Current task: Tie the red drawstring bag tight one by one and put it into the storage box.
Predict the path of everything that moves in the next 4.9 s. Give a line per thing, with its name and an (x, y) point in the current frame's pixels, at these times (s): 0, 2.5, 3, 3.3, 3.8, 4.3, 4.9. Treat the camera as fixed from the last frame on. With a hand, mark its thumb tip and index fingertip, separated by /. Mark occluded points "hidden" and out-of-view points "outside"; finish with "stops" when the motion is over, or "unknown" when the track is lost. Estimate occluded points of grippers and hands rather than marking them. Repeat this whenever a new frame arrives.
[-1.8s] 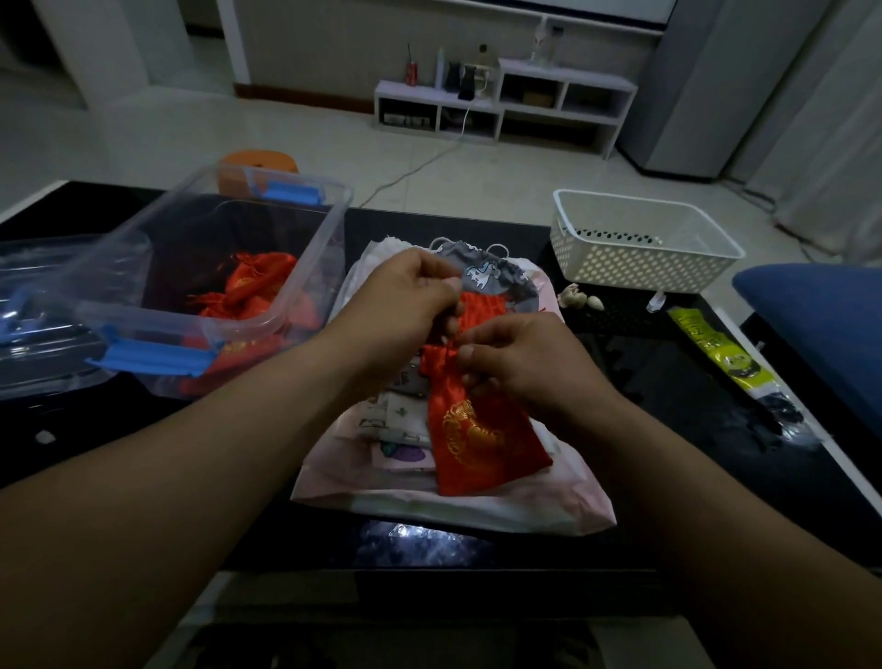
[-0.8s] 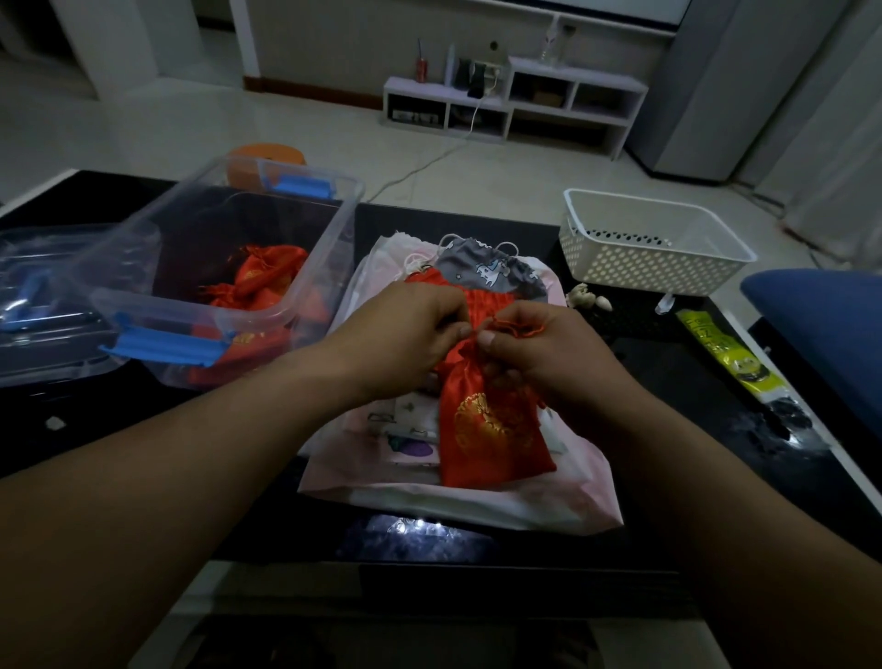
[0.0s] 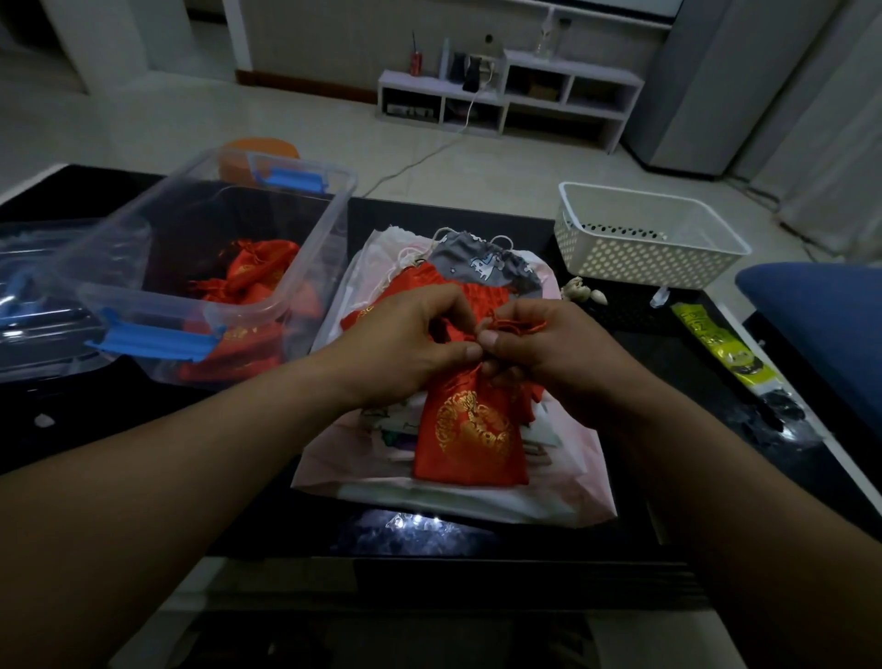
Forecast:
red drawstring bag with gold emblem: (471, 421) (451, 375) (456, 379) (455, 377) (455, 363) (400, 249) (260, 269)
left hand: (477, 350)/(473, 338) (435, 302)/(434, 309) (435, 313)/(436, 318) (433, 305)/(434, 313) (433, 330)/(450, 328) (303, 195)/(288, 141) (136, 128)/(130, 118)
right hand: (482, 341)/(479, 338) (480, 332)/(475, 331) (483, 321)/(485, 323) (484, 314)/(486, 317) (470, 296)/(463, 296) (376, 242)/(366, 247) (296, 197)/(331, 181)

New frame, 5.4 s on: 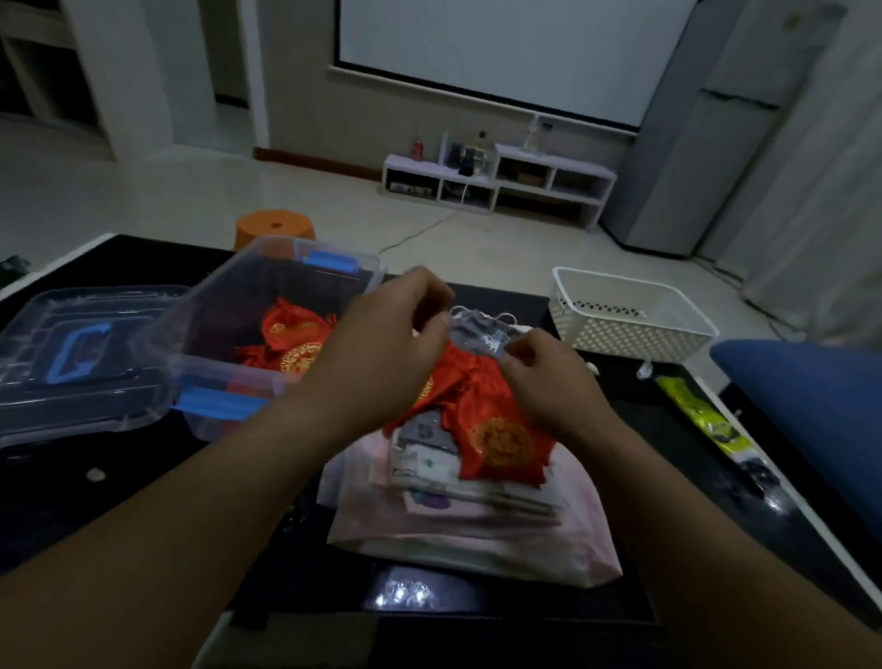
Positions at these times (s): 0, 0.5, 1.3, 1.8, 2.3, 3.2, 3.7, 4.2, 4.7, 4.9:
red drawstring bag with gold emblem: (499, 430) (490, 437) (484, 427) (479, 413) (473, 434) (472, 434) (481, 429) (487, 430) (483, 439) (482, 450)
left hand: (448, 310)/(454, 302) (482, 413)/(458, 411) (461, 408)/(481, 375) (454, 396)/(464, 354) (457, 414)/(469, 377) (438, 361)/(449, 366) (418, 372)/(433, 377) (477, 335)/(494, 354) (492, 329)/(512, 350) (479, 326)/(499, 345)
right hand: (506, 354)/(512, 364) (505, 406)/(525, 427) (509, 368)/(489, 389) (516, 373)/(495, 386) (506, 370)/(490, 379) (533, 357)/(517, 363) (561, 370)/(552, 364) (528, 331)/(513, 339) (515, 375)/(489, 363) (500, 386)/(488, 377)

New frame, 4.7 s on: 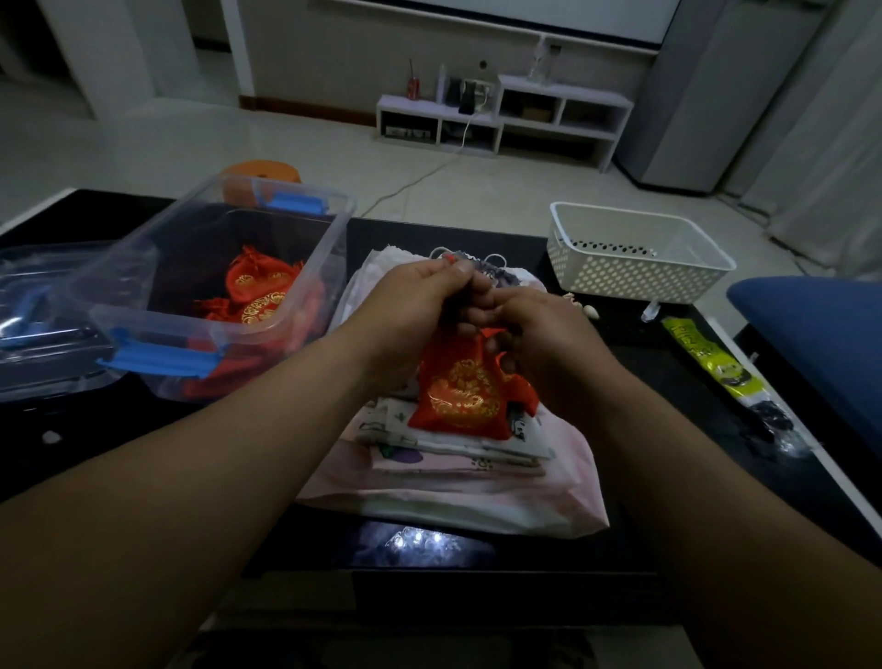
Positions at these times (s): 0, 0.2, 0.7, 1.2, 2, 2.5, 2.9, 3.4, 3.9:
red drawstring bag with gold emblem: (463, 389) (463, 401) (458, 407) (461, 408) (462, 406) (464, 411) (467, 419) stops
left hand: (464, 266)/(487, 288) (451, 264)/(474, 284) (488, 267)/(503, 281) (446, 323)/(448, 330) (452, 337)/(445, 357) (467, 352)/(459, 361) (466, 361)/(466, 351) (460, 362)/(450, 360) (456, 360)/(458, 367)
right hand: (493, 318)/(463, 305) (477, 330)/(465, 322) (457, 342)/(446, 353) (461, 333)/(455, 353) (465, 336)/(458, 339) (471, 334)/(464, 336) (473, 346)/(467, 345) (464, 353)/(456, 346) (459, 351)/(453, 344)

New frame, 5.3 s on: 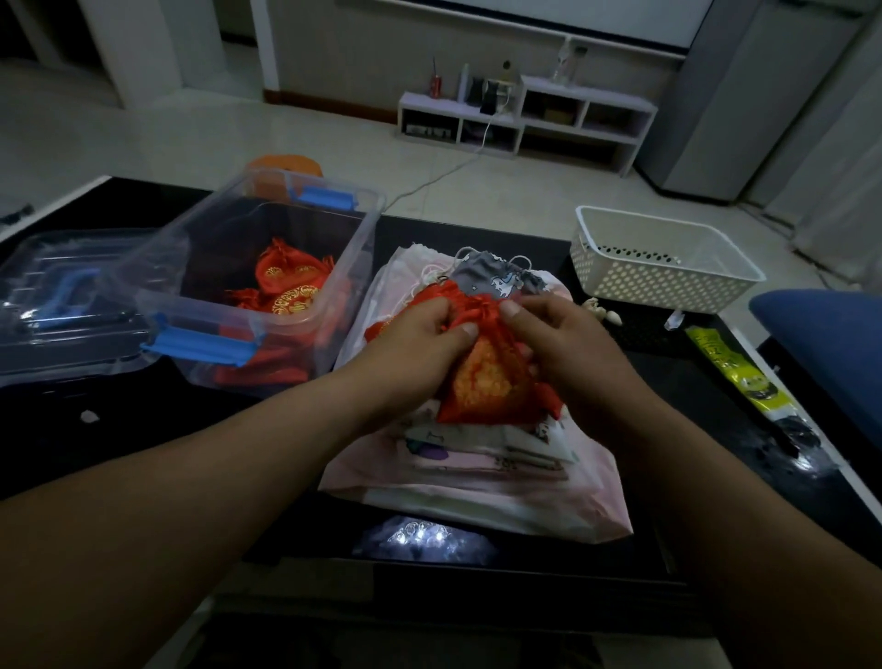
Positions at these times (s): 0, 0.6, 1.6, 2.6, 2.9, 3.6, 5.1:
red drawstring bag with gold emblem: (488, 370) (319, 201) hidden (297, 282) stops
red drawstring bag with gold emblem: hidden (492, 369) (492, 369) (537, 364) (499, 405) (469, 399) (488, 397)
left hand: (473, 323)/(485, 327) (274, 159)/(262, 139) (364, 260)/(347, 262) (505, 330)/(516, 324) (504, 346)/(510, 354) (445, 311)/(457, 316) (513, 281)/(528, 311)
right hand: (500, 305)/(497, 312) (315, 173)/(320, 194) (482, 290)/(478, 305) (544, 319)/(537, 320) (497, 365)/(483, 357) (536, 311)/(499, 325) (562, 249)/(515, 269)

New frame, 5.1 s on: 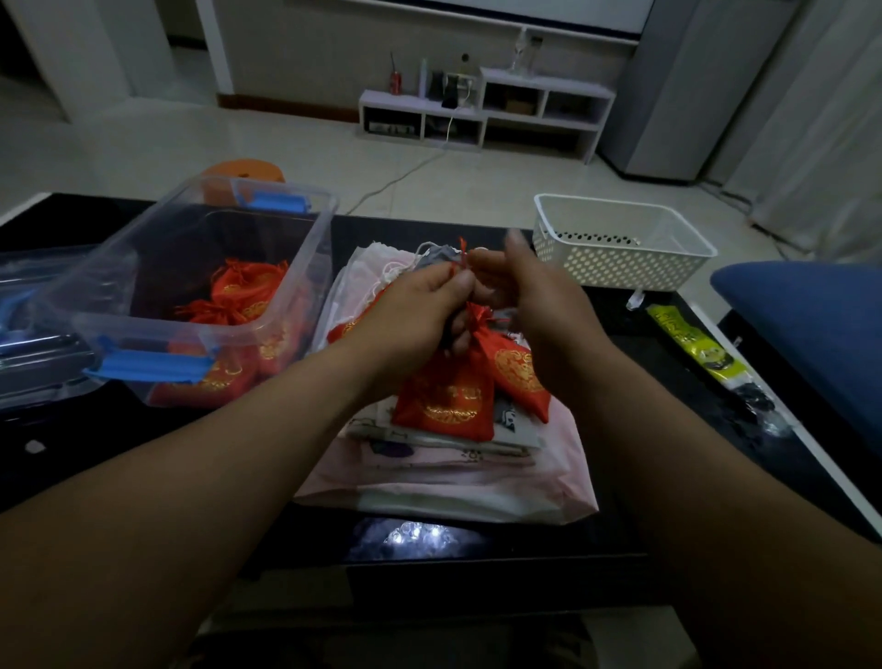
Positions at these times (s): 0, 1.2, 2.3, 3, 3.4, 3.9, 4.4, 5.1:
red drawstring bag with gold emblem: (448, 390) (448, 430) (457, 432) stops
left hand: (464, 273)/(482, 302) (461, 262)/(447, 299) (440, 347)/(441, 366) (451, 357)/(443, 360) (442, 360)/(433, 368) (441, 357)/(445, 366) (445, 358)/(448, 366) (443, 369)/(426, 372)
right hand: (509, 238)/(465, 261) (441, 350)/(440, 363) (452, 348)/(451, 352) (458, 346)/(458, 346) (448, 346)/(449, 343) (447, 350)/(446, 345) (447, 352)/(447, 349) (455, 355)/(458, 360)

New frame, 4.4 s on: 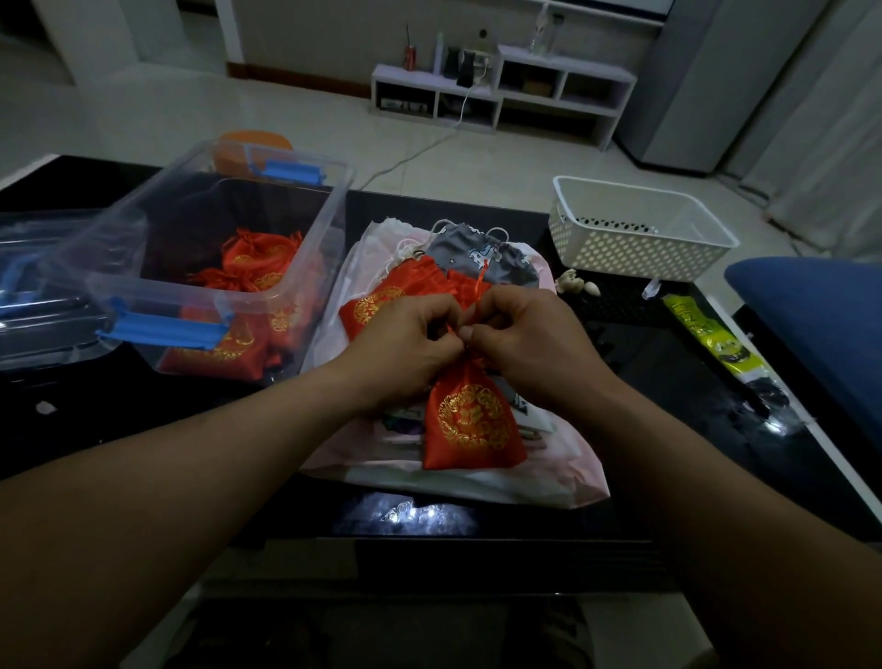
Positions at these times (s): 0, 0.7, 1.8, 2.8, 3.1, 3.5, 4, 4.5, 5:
red drawstring bag with gold emblem: (473, 412) (472, 416) (440, 312) (257, 251) stops
red drawstring bag with gold emblem: (382, 299) (382, 299) (382, 299) (382, 299) (382, 299) (418, 290) (438, 268) (446, 362) (444, 358)
left hand: (461, 337)/(465, 345) (459, 348)/(443, 350) (406, 228)/(410, 256) (197, 121)/(210, 127) (354, 167)/(366, 167) (421, 331)/(408, 287) (407, 254)/(425, 250) (438, 292)/(446, 298) (425, 272)/(436, 281)
right hand: (464, 331)/(464, 328) (472, 334)/(475, 340) (439, 282)/(418, 287) (318, 166)/(339, 158) (423, 204)/(426, 200) (505, 281)/(495, 294) (484, 243)/(460, 293) (465, 302)/(450, 311) (507, 285)/(491, 290)

